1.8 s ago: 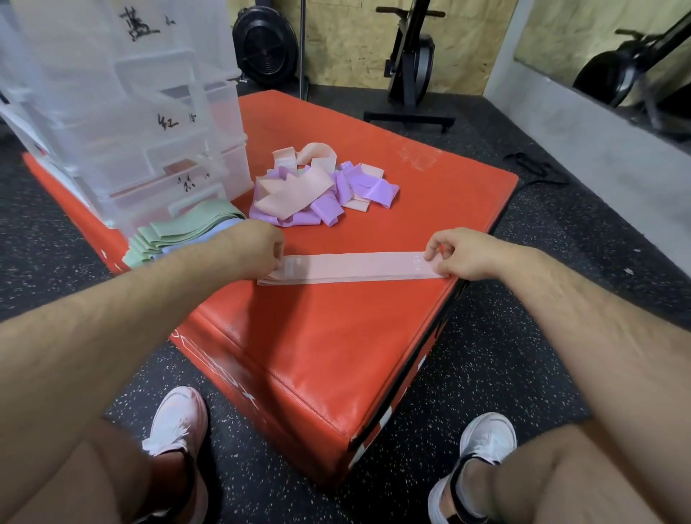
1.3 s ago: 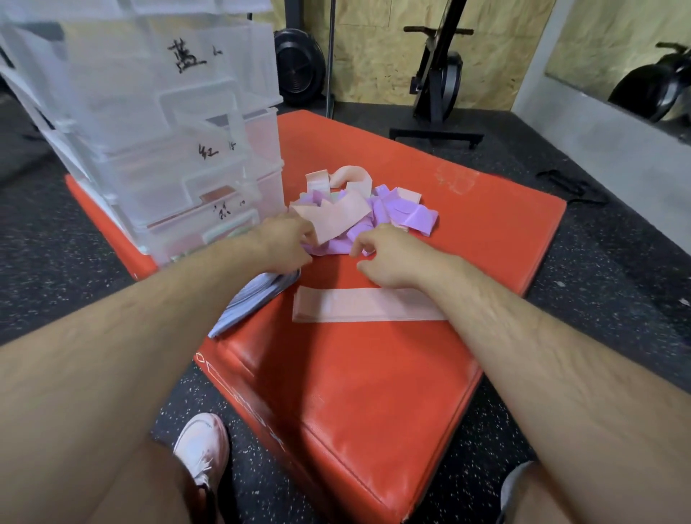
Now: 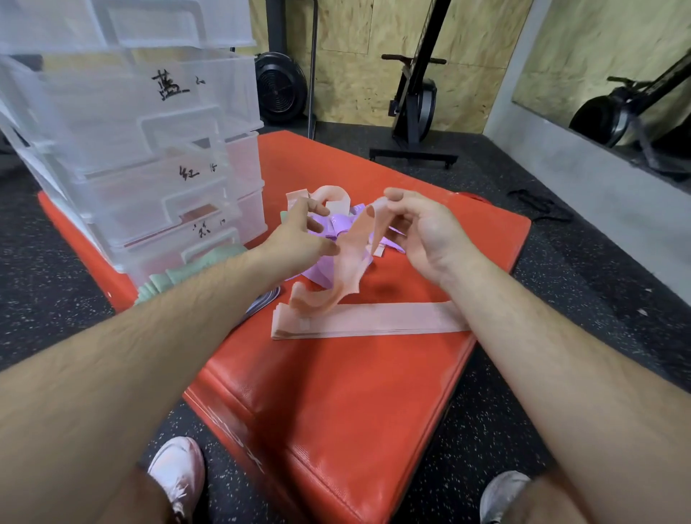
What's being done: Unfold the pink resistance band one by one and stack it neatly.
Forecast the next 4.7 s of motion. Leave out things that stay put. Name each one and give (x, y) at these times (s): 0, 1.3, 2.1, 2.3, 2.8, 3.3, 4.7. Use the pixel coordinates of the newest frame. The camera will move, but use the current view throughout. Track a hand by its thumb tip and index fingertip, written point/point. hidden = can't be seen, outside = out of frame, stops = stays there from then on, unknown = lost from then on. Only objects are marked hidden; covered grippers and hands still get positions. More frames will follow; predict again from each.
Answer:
pink resistance band: (348, 259) (338, 291) (381, 271) (383, 279) (378, 281) (375, 315) (369, 319)
left hand: (336, 246)/(329, 218) (332, 229)/(356, 211) (345, 214)/(338, 221) (345, 231)/(337, 237) (292, 257)/(285, 259) (287, 299)/(287, 304) (356, 258)/(359, 258)
right hand: (388, 211)/(383, 196) (331, 249)/(349, 226) (352, 224)/(355, 225) (348, 241)/(359, 249) (427, 298)/(431, 288) (460, 314)/(456, 305) (381, 270)/(364, 252)

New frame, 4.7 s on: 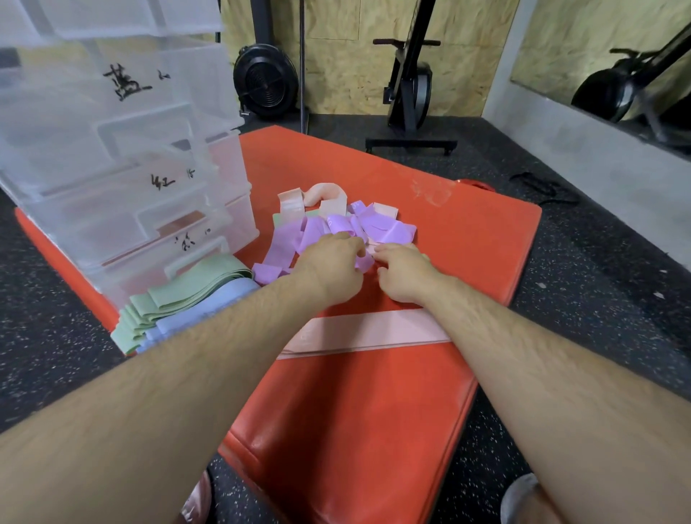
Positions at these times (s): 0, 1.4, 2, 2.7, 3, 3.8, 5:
pink resistance band: (382, 215) (369, 253) (359, 260) (343, 257) (357, 251) (380, 311) (378, 330)
left hand: (355, 264)/(359, 262) (360, 215)/(348, 234) (325, 224)/(324, 218) (315, 243)/(317, 226) (311, 231)/(313, 212) (283, 303)/(281, 287) (304, 276)/(301, 271)
right hand: (384, 273)/(364, 254) (372, 233)/(367, 237) (372, 222)/(352, 212) (363, 272)/(373, 269) (401, 283)/(411, 279) (478, 305)/(476, 286) (379, 272)/(382, 280)

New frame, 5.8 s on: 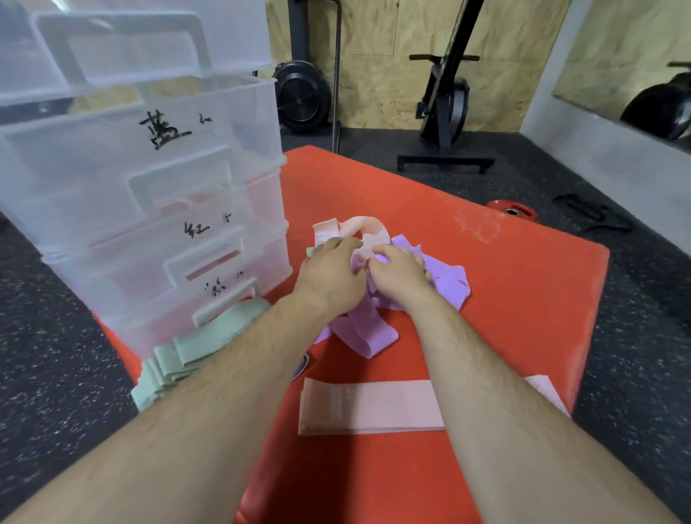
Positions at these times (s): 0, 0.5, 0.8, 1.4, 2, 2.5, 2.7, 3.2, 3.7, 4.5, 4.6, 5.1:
pink resistance band: (362, 229) (354, 222) (408, 193) (536, 372) (515, 360) (485, 399) (507, 414) (490, 418) (444, 415) (444, 431) (443, 427) (448, 426)
stack of pink resistance bands: (416, 407) (416, 407) (416, 407) (416, 407) (416, 407) (416, 407) (416, 407) (416, 407) (416, 407) (416, 407) (416, 407) (437, 406)
left hand: (356, 268)/(359, 247) (346, 256)/(348, 225) (389, 244)/(364, 206) (471, 243)/(514, 238) (513, 297)/(499, 266) (504, 262)/(479, 263) (500, 269)/(482, 224) (451, 272)/(428, 288) (313, 301)/(298, 325) (316, 389)/(312, 377) (312, 391)/(311, 386) (389, 406)/(395, 397)
right hand: (379, 265)/(372, 272) (384, 203)/(369, 187) (457, 133)/(436, 102) (613, 235)/(547, 204) (572, 287)/(538, 209) (519, 275)/(513, 263) (524, 266)/(500, 271) (445, 339)/(441, 328) (533, 432)/(514, 398) (542, 397)/(532, 378) (539, 393)/(531, 378) (547, 398)/(544, 369)

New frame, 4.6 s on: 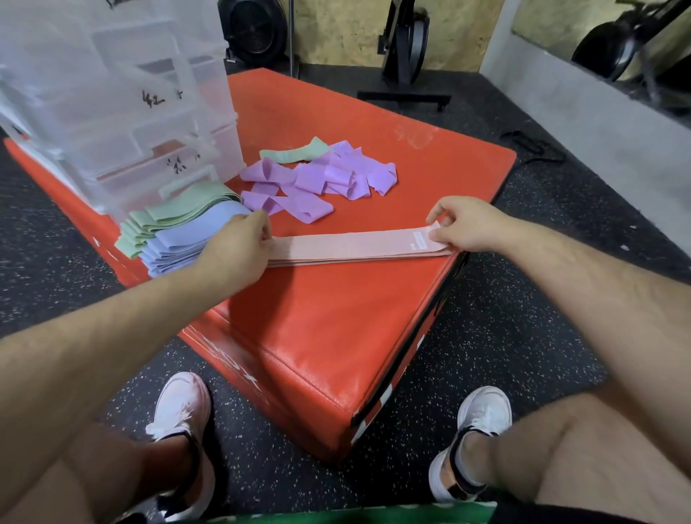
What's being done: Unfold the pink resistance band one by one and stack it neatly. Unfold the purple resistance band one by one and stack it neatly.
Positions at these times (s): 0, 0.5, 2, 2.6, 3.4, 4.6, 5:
stack of pink resistance bands: (356, 250) (360, 247) (334, 242) (315, 246) (423, 191) (428, 177) (428, 177)
left hand: (264, 240)/(263, 237) (321, 240)/(327, 237) (333, 186)/(332, 205) (273, 236)/(270, 234) (404, 216)/(400, 207) (328, 168)/(328, 156) (300, 163)/(301, 146)
right hand: (434, 235)/(429, 226) (439, 239)/(443, 225) (327, 212)/(334, 220) (356, 240)/(366, 244) (450, 163)/(459, 149) (343, 166)/(336, 159) (323, 156)/(318, 147)

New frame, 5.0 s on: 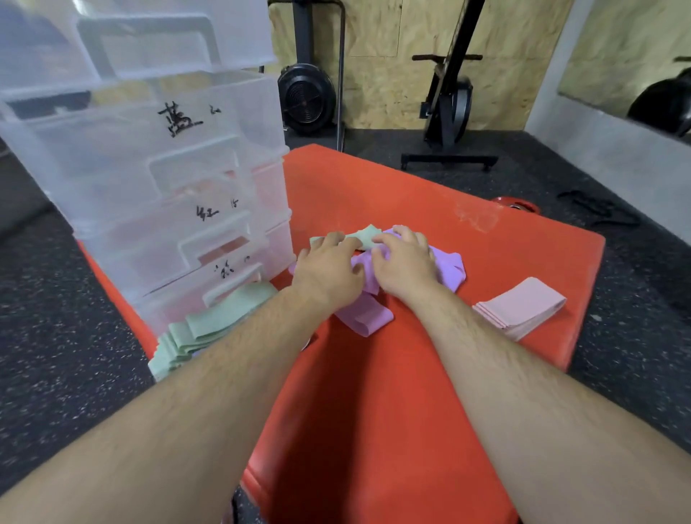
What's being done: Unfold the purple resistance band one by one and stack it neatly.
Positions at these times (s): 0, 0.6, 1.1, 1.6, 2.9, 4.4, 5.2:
green resistance band: (362, 236) (361, 197) (385, 208) (361, 242) (261, 275) (214, 296) hidden
purple resistance band: (362, 311) (362, 311) (362, 311) (362, 311) (362, 311) hidden (293, 325)
left hand: (357, 264)/(358, 242) (349, 224)/(347, 202) (380, 198)/(365, 192) (276, 172)/(280, 176) (167, 296)/(192, 293) (170, 335)/(209, 325) (198, 309)/(218, 278)
right hand: (380, 251)/(374, 239) (382, 182)/(364, 176) (415, 183)/(371, 143) (337, 192)/(353, 220) (327, 241)/(322, 237) (213, 318)/(241, 304) (281, 294)/(260, 275)

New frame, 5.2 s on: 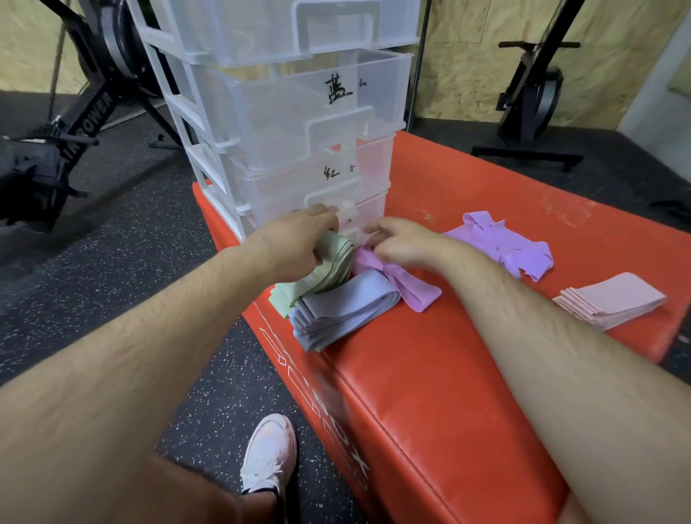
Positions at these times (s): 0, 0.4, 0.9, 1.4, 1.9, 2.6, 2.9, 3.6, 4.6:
stack of green resistance bands: (317, 271) (315, 269) (306, 266) (323, 202) (326, 249) (336, 270) (331, 271) (319, 271) (319, 271)
purple resistance band: (399, 278) (402, 252) (428, 248) (428, 248) (428, 248) (428, 248) (428, 248) (428, 248) (568, 312)
left hand: (312, 257)/(330, 233) (309, 250)/(328, 228) (299, 245)/(309, 217) (325, 218)/(316, 194) (316, 254)/(327, 236) (324, 258)/(342, 246) (376, 265)/(388, 250) (430, 291)/(429, 278) (555, 189)/(553, 143)
right hand: (380, 255)/(360, 237) (417, 238)/(421, 238) (308, 255)/(315, 231) (337, 194)/(340, 185) (339, 233)/(347, 228) (352, 246)/(347, 248) (405, 258)/(390, 252) (475, 304)/(462, 294) (563, 223)/(582, 168)

